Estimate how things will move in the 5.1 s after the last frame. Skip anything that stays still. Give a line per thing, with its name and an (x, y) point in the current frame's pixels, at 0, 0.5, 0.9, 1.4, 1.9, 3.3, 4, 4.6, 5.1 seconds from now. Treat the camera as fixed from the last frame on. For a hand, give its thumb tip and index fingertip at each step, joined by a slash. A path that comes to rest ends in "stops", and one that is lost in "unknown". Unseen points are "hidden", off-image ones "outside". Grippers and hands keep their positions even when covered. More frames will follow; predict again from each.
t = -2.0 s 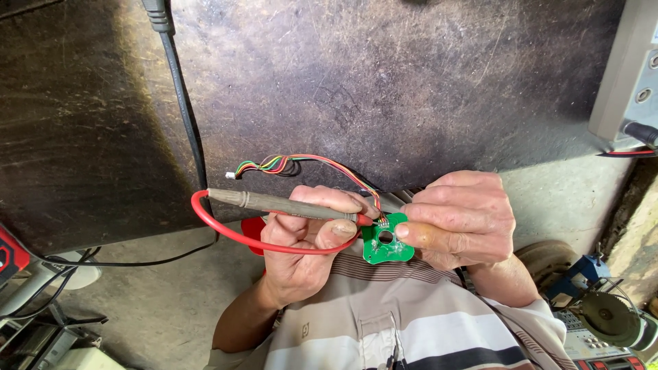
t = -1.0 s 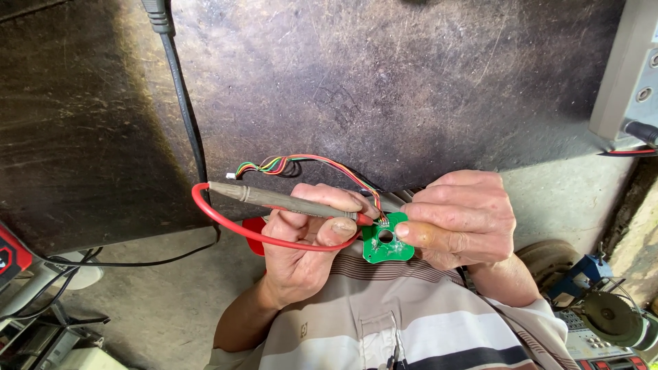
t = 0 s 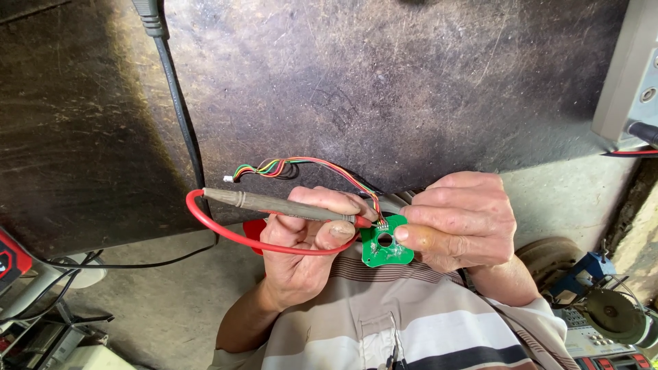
green circuit board with coloured wires: (387, 241) (387, 241) (387, 240) (387, 240) (387, 240) (386, 236) (378, 213) (373, 196) (370, 193)
multimeter probe with red tip and lead: (286, 208) (287, 208) (288, 208) (290, 209) (290, 208) (290, 304) (289, 300) (287, 267) (291, 266)
multimeter probe with black tip and lead: (397, 205) (397, 204) (397, 204) (397, 204) (397, 204) hidden hidden (453, 229) (451, 226)
left hand: (340, 227)/(350, 211) (343, 226)/(352, 210) (345, 226)/(353, 212) (346, 226)/(354, 213) (348, 226)/(359, 214) (342, 245)/(336, 249) (359, 221)/(357, 217) (344, 207)/(356, 188) (350, 208)/(337, 166)
right hand: (412, 234)/(406, 231) (411, 234)/(405, 232) (413, 238)/(405, 232) (413, 237)/(405, 232) (413, 237)/(407, 232) (423, 243)/(403, 226) (413, 216)/(406, 207) (407, 199)/(404, 198) (405, 196)/(402, 195)

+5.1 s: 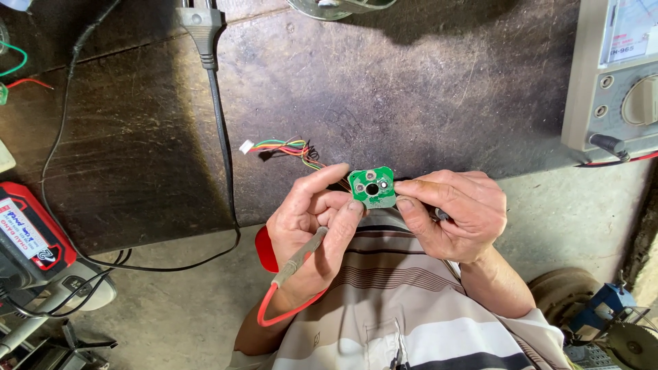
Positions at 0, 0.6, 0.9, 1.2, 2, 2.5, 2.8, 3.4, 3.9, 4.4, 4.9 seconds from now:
green circuit board with coloured wires: (372, 189) (373, 187) (374, 187) (382, 198) (382, 190) (382, 190) (382, 190) (382, 187) (381, 181) (378, 156) (381, 152)
multimeter probe with red tip and lead: (305, 252) (308, 255) (316, 255) (333, 265) (353, 268) (350, 268) (351, 268) (349, 268) (351, 266) (354, 267) (345, 290)
multimeter probe with black tip and lead: (440, 214) (441, 213) (442, 212) (446, 210) (447, 212) (446, 212) (447, 211) (447, 214) (441, 210) (436, 205) (456, 195)
left hand: (355, 200)/(345, 166) (357, 206)/(346, 172) (361, 204)/(348, 175) (361, 201)/(360, 200) (367, 198)/(368, 202) (363, 202)/(363, 205) (364, 201)/(363, 203) (364, 200)/(363, 201) (362, 196)/(362, 194) (368, 201)/(359, 192) (371, 235)/(368, 234)
right hand: (402, 192)/(399, 192) (400, 192)/(397, 190) (404, 189)/(402, 188) (400, 186)/(399, 182) (384, 207)/(407, 177) (381, 209)/(405, 177) (383, 208)/(406, 177) (380, 200)/(406, 174) (378, 195)/(406, 169) (376, 171)/(407, 148) (460, 201)/(487, 139)

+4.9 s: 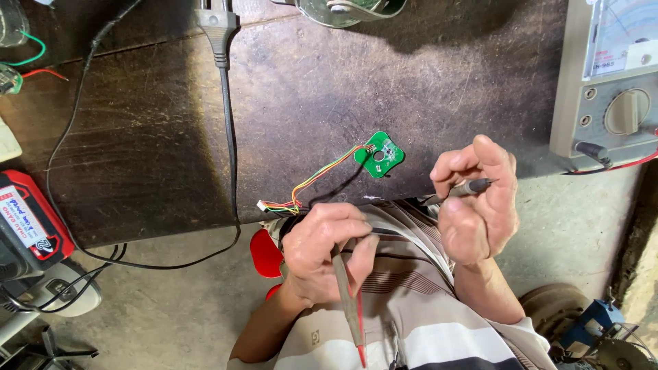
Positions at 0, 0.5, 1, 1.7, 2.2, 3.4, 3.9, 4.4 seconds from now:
green circuit board with coloured wires: (379, 155) (379, 155) (379, 155) (379, 155) (387, 155) (410, 166) (405, 177) (374, 161)
multimeter probe with red tip and lead: (343, 286) (412, 298) (533, 257) (634, 263) (560, 215) (641, 286) (516, 225) (486, 142)
multimeter probe with black tip and lead: (452, 192) (449, 235) (502, 222) (616, 254) (509, 211) (596, 255) (512, 213) (468, 113)
left hand: (372, 230)/(369, 228) (415, 273)/(434, 235) (511, 258)/(499, 229) (431, 215)/(437, 179) (380, 173)/(397, 122) (404, 216)/(409, 184) (375, 174)/(385, 159) (370, 170)/(373, 150)
right hand: (455, 201)/(481, 142) (438, 255)/(537, 239) (614, 296)/(616, 298) (596, 239)/(558, 216) (495, 215)/(491, 212) (588, 261)/(566, 246) (470, 199)/(461, 179) (433, 146)/(446, 132)

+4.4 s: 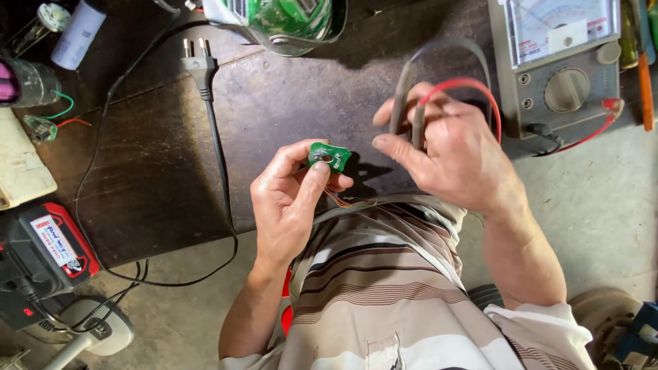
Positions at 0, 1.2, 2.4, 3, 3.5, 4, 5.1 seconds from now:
green circuit board with coloured wires: (328, 157) (360, 141) (378, 144) (358, 145) (380, 155) (378, 153) (359, 149)
multimeter probe with red tip and lead: (418, 128) (511, 133) (467, 162) (519, 189) (476, 175) (476, 186) (451, 191)
multimeter probe with black tip and lead: (399, 106) (479, 118) (447, 141) (519, 159) (461, 129) (475, 141) (461, 156)
left hand: (323, 165)/(327, 149) (342, 160)/(370, 154) (375, 164)/(379, 159) (353, 169)/(367, 149) (373, 176)/(385, 174) (371, 173)/(385, 163) (358, 169)/(361, 160)
right hand: (380, 139)/(390, 126) (434, 112)/(433, 123) (419, 164)/(408, 134) (441, 173)/(448, 151) (405, 165)/(406, 189) (415, 159)/(412, 147) (396, 161)/(400, 154)

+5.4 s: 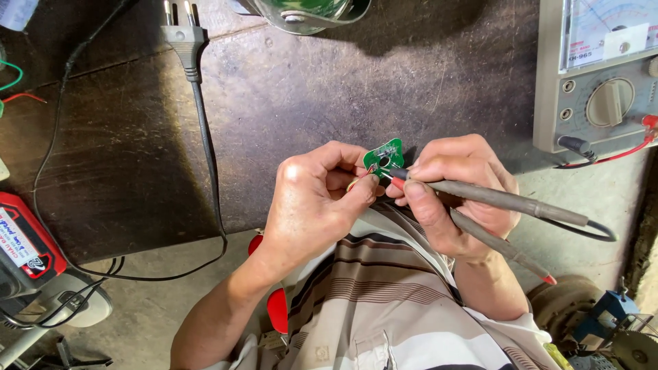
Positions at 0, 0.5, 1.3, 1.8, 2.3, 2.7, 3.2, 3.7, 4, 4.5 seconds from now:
multimeter probe with red tip and lead: (473, 228) (458, 233) (458, 230) (462, 223) (460, 215) (461, 210) stops
multimeter probe with black tip and lead: (488, 196) (479, 215) (481, 213) (478, 200) (470, 184) (470, 178) stops
left hand: (373, 178)/(374, 175) (371, 177)/(371, 172) (380, 171)/(388, 158) (377, 148)/(385, 157) (375, 147)/(382, 160) (372, 145)/(381, 162) (373, 147)/(382, 159) (374, 144)/(378, 160) stops
right hand: (414, 182)/(419, 173) (420, 195)/(425, 188) (413, 193)/(420, 185) (407, 184)/(411, 177) (404, 175)/(408, 167) (402, 171)/(408, 163) stops

